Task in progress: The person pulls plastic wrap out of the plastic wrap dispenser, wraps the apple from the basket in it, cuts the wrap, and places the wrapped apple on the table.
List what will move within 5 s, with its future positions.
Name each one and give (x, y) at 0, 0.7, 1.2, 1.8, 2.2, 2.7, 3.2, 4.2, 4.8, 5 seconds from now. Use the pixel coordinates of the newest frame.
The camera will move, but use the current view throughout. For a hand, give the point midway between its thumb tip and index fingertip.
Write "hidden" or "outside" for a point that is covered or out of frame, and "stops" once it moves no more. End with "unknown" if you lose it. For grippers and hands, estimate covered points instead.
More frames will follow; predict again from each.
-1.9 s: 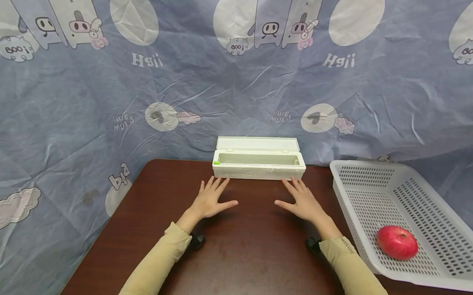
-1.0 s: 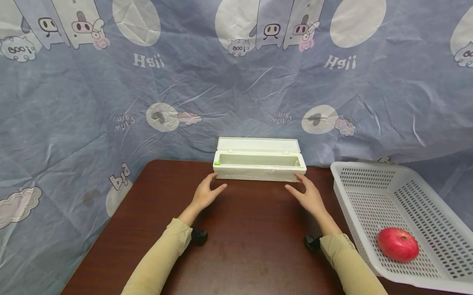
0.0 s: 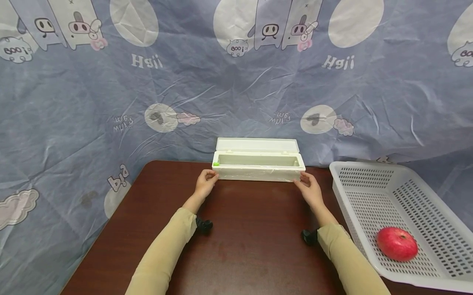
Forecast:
right hand: (304, 176) (301, 176) (300, 177) (301, 177) (302, 177) (303, 176) (305, 177) (306, 182) (308, 185) (308, 186)

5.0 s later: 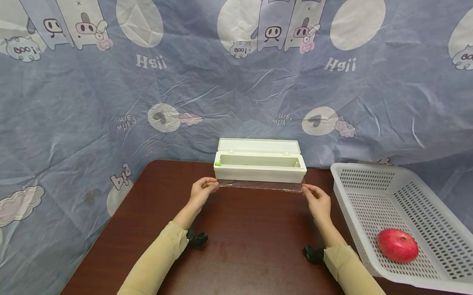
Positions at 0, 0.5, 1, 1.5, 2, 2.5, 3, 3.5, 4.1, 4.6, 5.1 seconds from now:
clear plastic wrap sheet: (260, 177) (261, 179) (260, 179) (260, 181) (261, 182) (261, 181) (261, 182) (261, 185) (261, 187) (261, 191) (261, 193)
left hand: (223, 182) (222, 185) (221, 187) (220, 190) (220, 191) (220, 189) (219, 191) (216, 195) (214, 201) (211, 207) (209, 213)
right hand: (309, 186) (310, 190) (311, 192) (313, 196) (313, 197) (315, 192) (319, 196) (321, 201) (323, 209) (324, 216) (325, 222)

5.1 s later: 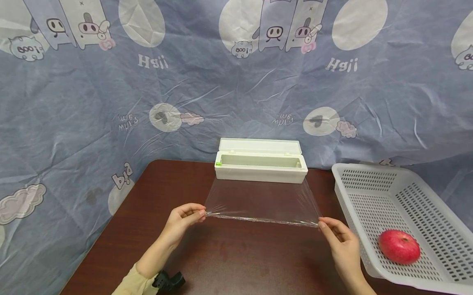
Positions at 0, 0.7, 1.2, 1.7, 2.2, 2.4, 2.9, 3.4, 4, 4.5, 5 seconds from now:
clear plastic wrap sheet: (262, 193) (262, 196) (262, 199) (262, 201) (261, 203) (261, 203) (261, 204) (260, 206) (260, 208) stops
left hand: (210, 213) (207, 219) (206, 226) (206, 229) (209, 230) (210, 231) (212, 234) (214, 235) (215, 238) stops
right hand: (326, 222) (329, 229) (332, 234) (331, 237) (326, 237) (325, 236) (322, 238) (317, 238) (314, 242) (312, 248) (311, 250)

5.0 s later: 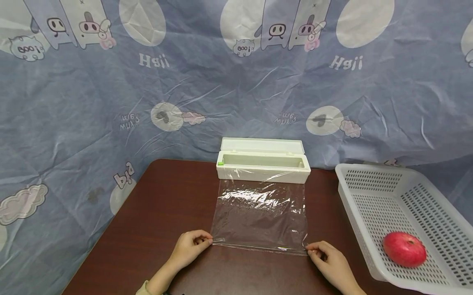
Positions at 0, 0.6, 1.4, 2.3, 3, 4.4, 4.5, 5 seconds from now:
right hand: (314, 252) (315, 247) (317, 241) (331, 234) (364, 224) (415, 223) stops

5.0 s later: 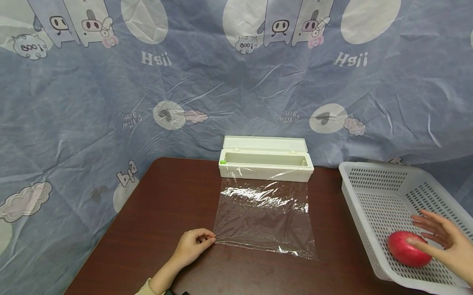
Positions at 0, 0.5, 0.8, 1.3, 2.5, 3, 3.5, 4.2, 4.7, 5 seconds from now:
red apple: (409, 249) (409, 249) (409, 249) (409, 249) (409, 249) (410, 250) (410, 250) (415, 245) (416, 240) (418, 236)
right hand: (420, 223) (416, 224) (417, 224) (416, 229) (415, 240) (414, 242) (415, 243) (420, 240) (424, 234) (426, 231)

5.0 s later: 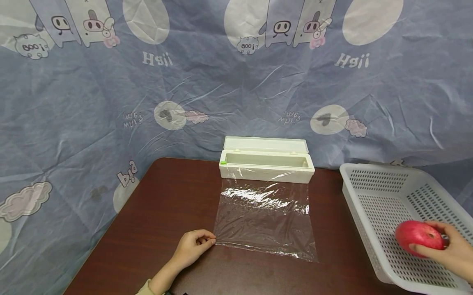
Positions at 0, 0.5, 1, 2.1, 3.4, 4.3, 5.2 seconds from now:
red apple: (419, 238) (412, 228) (403, 222) (355, 214) (303, 207) (279, 211) (270, 219)
right hand: (427, 233) (420, 223) (412, 218) (362, 212) (308, 206) (283, 209) (272, 216)

